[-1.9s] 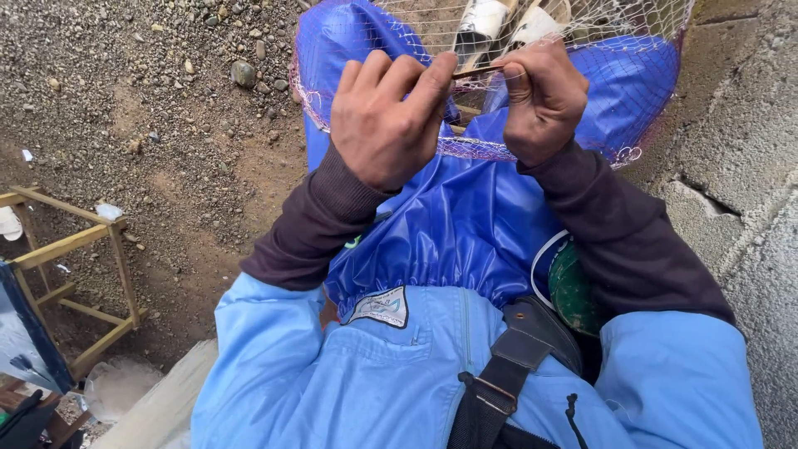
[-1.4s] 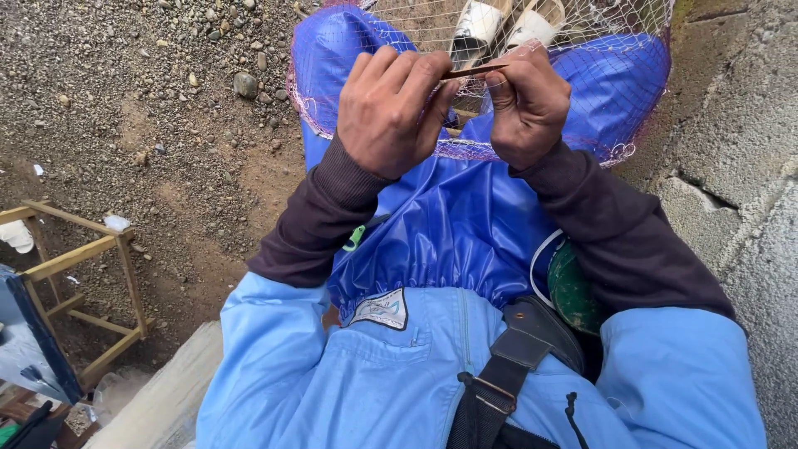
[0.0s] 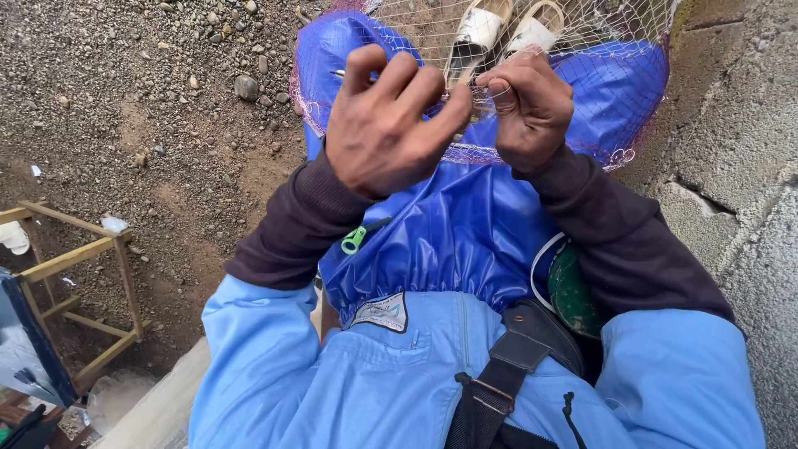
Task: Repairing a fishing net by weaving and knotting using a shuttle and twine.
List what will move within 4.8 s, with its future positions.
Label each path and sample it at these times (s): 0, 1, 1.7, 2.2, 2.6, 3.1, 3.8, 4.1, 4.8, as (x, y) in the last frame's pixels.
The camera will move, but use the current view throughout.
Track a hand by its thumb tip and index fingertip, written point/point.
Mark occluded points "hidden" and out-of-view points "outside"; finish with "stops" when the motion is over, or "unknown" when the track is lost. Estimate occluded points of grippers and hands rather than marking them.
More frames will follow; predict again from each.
wooden netting shuttle with white twine: (405, 82) (471, 158) (402, 163) (407, 142) (444, 175) (464, 196) (453, 197) (448, 187) (473, 209)
left hand: (457, 99)/(463, 83) (506, 175)/(507, 168) (436, 156)/(445, 127) (426, 135)/(440, 105) (471, 174)/(486, 145) (489, 195)/(508, 171) (473, 197)/(499, 167) (473, 183)/(493, 154) (509, 206)/(519, 178)
right hand: (486, 79)/(480, 82) (487, 76)/(485, 76) (490, 76)/(485, 77) (481, 84)/(478, 84) (484, 83)/(481, 83) (485, 80)/(481, 84) (512, 81)/(484, 60) (495, 72)/(487, 75) (478, 97)/(486, 47)

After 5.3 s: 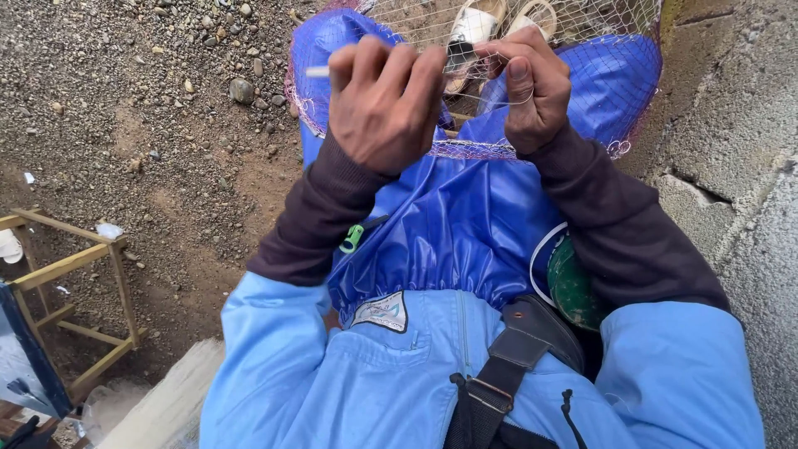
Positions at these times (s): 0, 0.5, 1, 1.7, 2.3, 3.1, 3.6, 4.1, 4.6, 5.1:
wooden netting shuttle with white twine: (384, 71) (412, 25) (436, 45) (390, 135) (443, 162) (511, 205) (503, 186) (403, 93) (423, 47) (519, 93)
left hand: (443, 64)/(439, 43) (468, 50)/(456, 47) (505, 73)/(523, 59) (476, 111)/(482, 81) (483, 159)/(504, 141) (554, 213)/(583, 174) (538, 199)/(571, 162) (452, 83)/(478, 51) (468, 38)/(467, 7) (534, 144)/(552, 141)
right hand: (510, 61)/(477, 52) (507, 63)/(474, 60) (515, 56)/(478, 65) (500, 65)/(467, 69) (464, 88)/(463, 65) (464, 83)/(467, 80) (473, 70)/(476, 67) (512, 57)/(476, 56) (493, 71)/(470, 67) (494, 78)/(480, 67)

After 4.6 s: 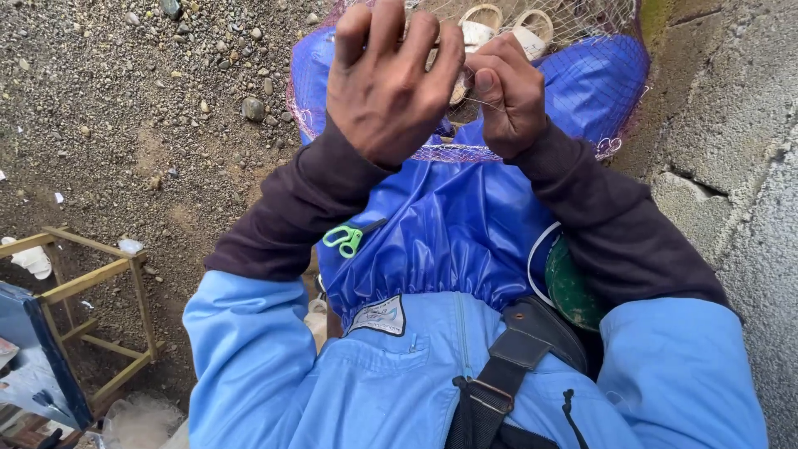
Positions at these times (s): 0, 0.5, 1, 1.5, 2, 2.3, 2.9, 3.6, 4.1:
wooden netting shuttle with white twine: (405, 50) (504, 92) (428, 219) (433, 184) (463, 209) (478, 233) (451, 210) (477, 241) (368, 102)
white fishing net with purple edge: (474, 72) (469, 70) (463, 70) (458, 70) (457, 74) (457, 73) (452, 78) (497, 66) (505, 72)
left hand: (448, 40)/(444, 10) (521, 141)/(538, 136) (457, 199)/(443, 182) (457, 172)/(471, 142) (484, 204)/(507, 184) (499, 232)/(523, 212) (469, 219)/(487, 195) (502, 245)/(520, 236) (426, 115)/(412, 65)
right hand: (476, 71)/(455, 69) (479, 79)/(468, 69) (491, 56)/(488, 50) (473, 71)/(475, 66) (470, 87)/(482, 65) (475, 81)/(477, 59) (479, 84)/(491, 65) (516, 88)/(520, 58) (532, 72)/(517, 67)

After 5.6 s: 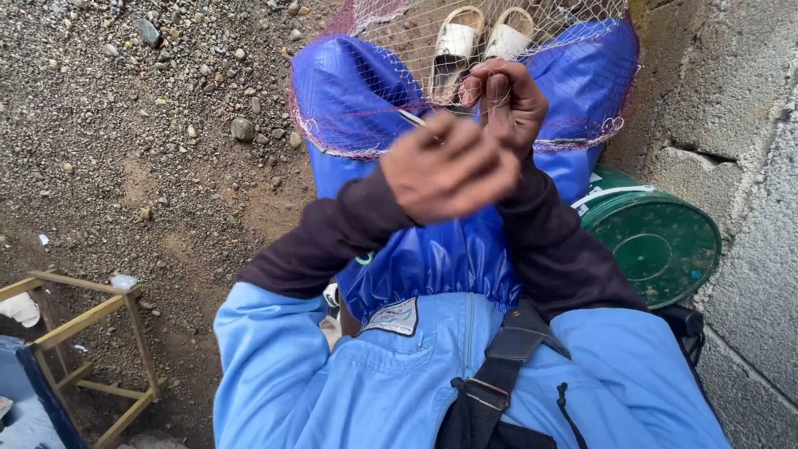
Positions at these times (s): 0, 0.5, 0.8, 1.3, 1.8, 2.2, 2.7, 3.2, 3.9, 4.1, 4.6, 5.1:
wooden netting shuttle with white twine: (455, 142) (428, 104) (464, 172) (394, 159) (431, 203) (426, 191) (431, 198) (432, 200) (466, 238) (460, 237) (409, 178) (418, 63)
white fishing net with purple edge: (468, 72) (464, 72) (465, 75) (467, 76) (463, 79) (460, 80) (454, 82) (451, 84) (463, 85) (467, 84) stops
left hand: (499, 158)/(506, 156) (469, 127)/(472, 116) (498, 183)/(508, 183) (433, 148)/(438, 112) (459, 201)/(476, 181) (451, 192)/(465, 170) (459, 195)/(467, 179) (459, 205)/(467, 188) (493, 244)/(511, 230) (485, 247)/(503, 232) (437, 189)/(449, 160) (462, 61)/(474, 27)
right hand: (493, 80)/(480, 74) (492, 83)/(477, 78) (493, 84)/(477, 79) (499, 74)/(484, 65) (498, 71)/(483, 65) (494, 89)/(488, 76) (504, 68)/(487, 77) (514, 66)/(496, 75) (499, 101)/(504, 76) (494, 101)/(508, 81) (509, 88)/(500, 77) (509, 84)/(500, 74)

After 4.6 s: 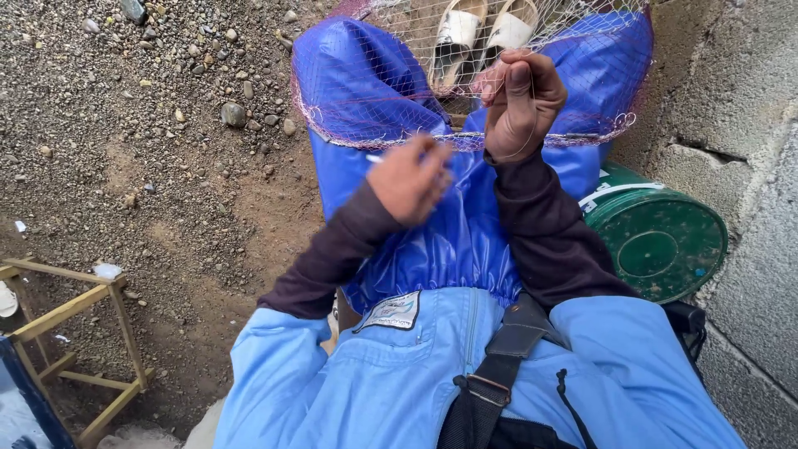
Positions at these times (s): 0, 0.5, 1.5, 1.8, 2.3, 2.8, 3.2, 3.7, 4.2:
wooden netting shuttle with white twine: (411, 166) (425, 41) (517, 191) (405, 80) (470, 152) (372, 160) (405, 171) (440, 181) (459, 212)
left hand: (440, 177)/(453, 148) (472, 40)/(486, 2) (545, 207)/(559, 203) (464, 93)/(466, 72) (501, 159)/(513, 149) (400, 134)/(408, 97) (443, 174)/(450, 154) (470, 188)/(477, 174) (482, 217)/(500, 199)
right hand: (518, 71)/(509, 60) (518, 67)/(508, 56) (508, 66)/(496, 57) (508, 59)/(498, 53) (508, 59)/(494, 55) (506, 56)/(493, 50) (498, 57)/(490, 51) (500, 59)/(493, 58) (527, 81)/(514, 53)

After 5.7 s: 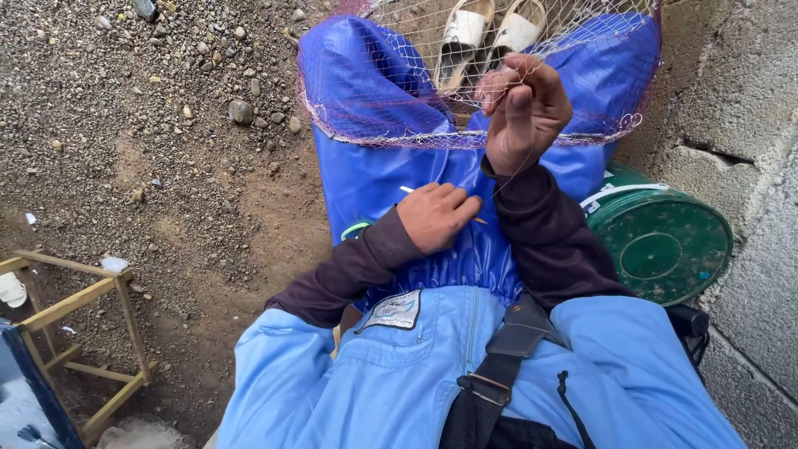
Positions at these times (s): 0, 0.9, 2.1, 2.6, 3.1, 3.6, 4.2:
wooden netting shuttle with white twine: (443, 205) (430, 84) (528, 193) (422, 71) (433, 91) (359, 92) hidden
left hand: (465, 216)/(473, 203) (482, 67)/(466, 37) (547, 213)/(555, 216) (471, 86)/(487, 61) (500, 136)/(516, 95) (402, 79)/(437, 57) (360, 138)/(380, 130)
right hand: (521, 89)/(512, 64) (519, 85)/(507, 81) (506, 85)/(505, 75) (501, 77)/(498, 75) (493, 84)/(490, 79) (488, 81)/(492, 75) (486, 82)/(490, 77)

